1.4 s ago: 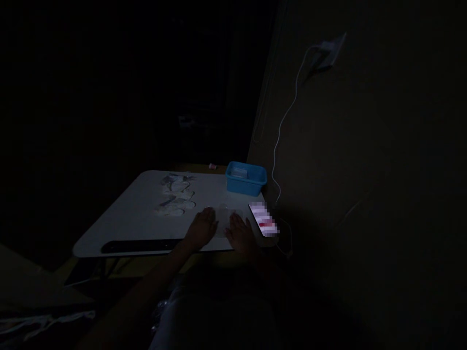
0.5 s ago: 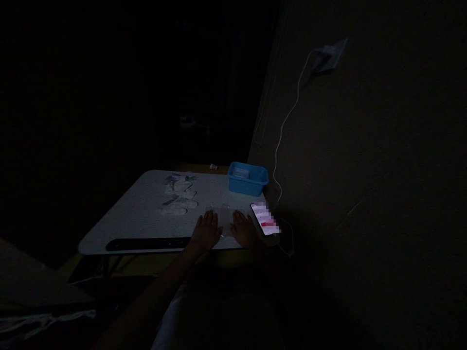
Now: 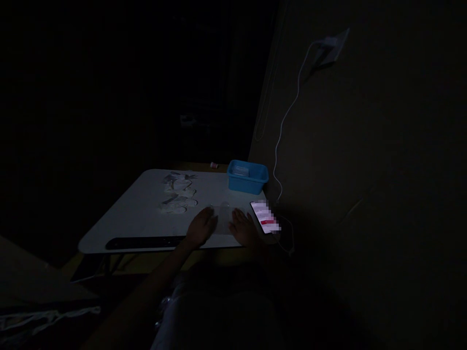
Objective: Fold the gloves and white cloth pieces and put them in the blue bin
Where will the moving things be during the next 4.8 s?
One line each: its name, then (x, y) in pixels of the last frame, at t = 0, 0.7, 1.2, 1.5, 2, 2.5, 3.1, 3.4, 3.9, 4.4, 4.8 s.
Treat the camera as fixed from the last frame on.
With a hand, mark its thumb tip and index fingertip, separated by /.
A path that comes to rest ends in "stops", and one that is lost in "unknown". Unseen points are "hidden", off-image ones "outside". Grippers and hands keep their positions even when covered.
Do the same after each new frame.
left hand: (215, 217)/(213, 211) (230, 240)/(230, 224) (222, 250)/(228, 237) (222, 250)/(229, 240) (225, 248)/(232, 240) (218, 200)/(218, 200) (218, 222)/(217, 218) (219, 221)/(217, 223) (215, 216)/(215, 220) (210, 222)/(211, 223) (215, 222)/(219, 213)
right hand: (229, 224)/(231, 213) (235, 220)/(235, 208) (241, 216)/(239, 206) (244, 214)/(242, 207) (244, 213)/(239, 208) (245, 205)/(237, 210) (237, 213)/(237, 213) (238, 214)/(237, 214) (240, 217)/(239, 215) (242, 217)/(239, 212) (242, 217)/(242, 207)

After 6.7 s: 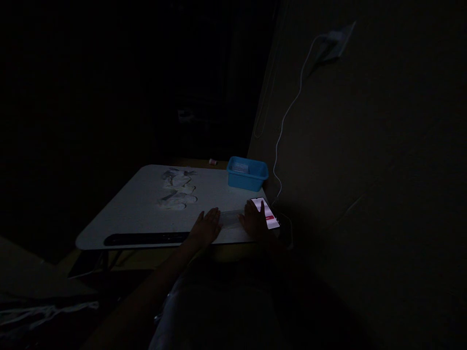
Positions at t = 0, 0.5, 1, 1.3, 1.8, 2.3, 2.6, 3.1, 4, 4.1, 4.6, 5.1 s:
clear plastic glove: (230, 219) (227, 218) (229, 218) (231, 218) (228, 219) (225, 219) (223, 217) (229, 218) (227, 219) (228, 220) (222, 226) (220, 213)
right hand: (238, 214)/(242, 205) (217, 225)/(219, 213) (236, 219)/(238, 210) (241, 217)/(246, 208) (231, 215)/(226, 207) (226, 212)/(223, 203) (219, 226)/(220, 214) (237, 218)/(239, 209) (233, 219)/(230, 216) (233, 219)/(230, 216) (222, 217)/(218, 217) (231, 200)/(228, 205)

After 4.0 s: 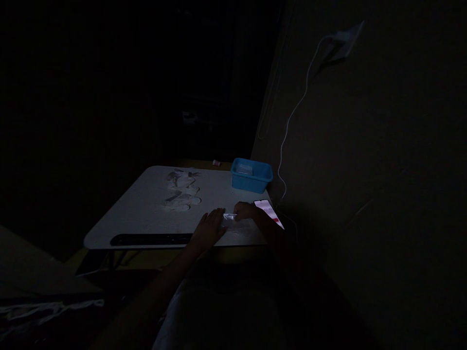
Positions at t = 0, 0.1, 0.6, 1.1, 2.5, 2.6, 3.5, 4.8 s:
clear plastic glove: (231, 221) (231, 222) (226, 228) (224, 215) (229, 218) stops
left hand: (225, 227)/(225, 211) (225, 228)/(224, 211) (219, 221)/(221, 221) (217, 213)/(216, 216) (217, 214)/(217, 211) (218, 213)/(216, 210) (217, 216)/(218, 217) (218, 221)/(223, 211)
right hand: (237, 221)/(234, 218) (237, 221)/(234, 218) (226, 219)/(222, 219) (235, 202)/(232, 207) (231, 219)/(233, 221) (230, 218)/(234, 221) (230, 220)/(232, 223) (235, 216)/(232, 211)

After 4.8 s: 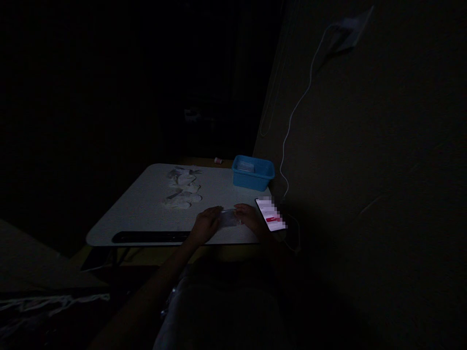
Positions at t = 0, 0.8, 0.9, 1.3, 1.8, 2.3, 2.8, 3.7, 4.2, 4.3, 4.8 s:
clear plastic glove: (229, 218) (224, 217) (224, 217) (224, 217) (224, 216) (226, 215) (228, 216) (232, 219) (232, 222) (235, 222) (232, 206)
left hand: (218, 219)/(224, 209) (222, 224)/(226, 211) (222, 223)/(225, 210) (223, 225)/(227, 213) (223, 225)/(228, 213) (224, 225)/(228, 214) (224, 225)/(227, 214) (226, 227)/(224, 206) (227, 227)/(227, 210) (224, 221)/(224, 208) (214, 212)/(216, 205)
right hand: (236, 214)/(233, 208) (222, 220)/(222, 209) (222, 221)/(222, 210) (224, 221)/(224, 210) (223, 222)/(223, 211) (225, 220)/(227, 209) (228, 220)/(228, 207) (236, 214)/(229, 205) (236, 220)/(235, 219) (237, 219)/(235, 218) (236, 207)/(234, 205)

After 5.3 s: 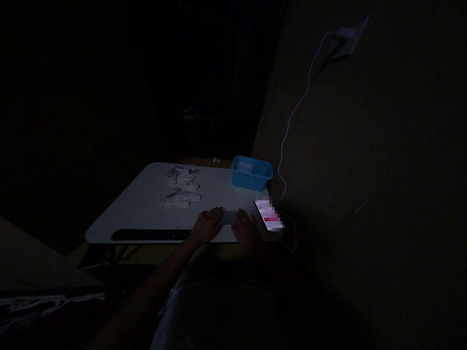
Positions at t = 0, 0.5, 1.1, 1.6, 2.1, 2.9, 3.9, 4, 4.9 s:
right hand: (233, 224)/(234, 213) (221, 226)/(222, 213) (233, 221)/(235, 211) (223, 223)/(225, 212) (239, 229)/(239, 213) (235, 219)/(230, 218) (224, 220)/(226, 208) (219, 220)/(223, 208) (239, 215)/(239, 207)

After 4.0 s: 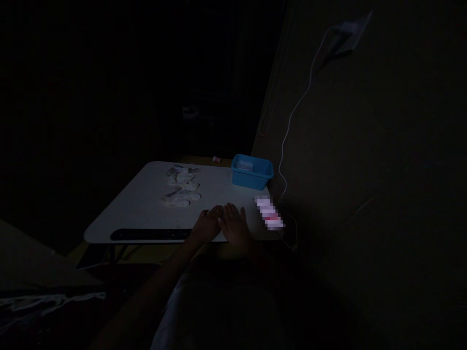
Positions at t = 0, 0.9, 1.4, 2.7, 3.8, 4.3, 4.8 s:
right hand: (219, 220)/(223, 207) (240, 214)/(240, 206) unknown

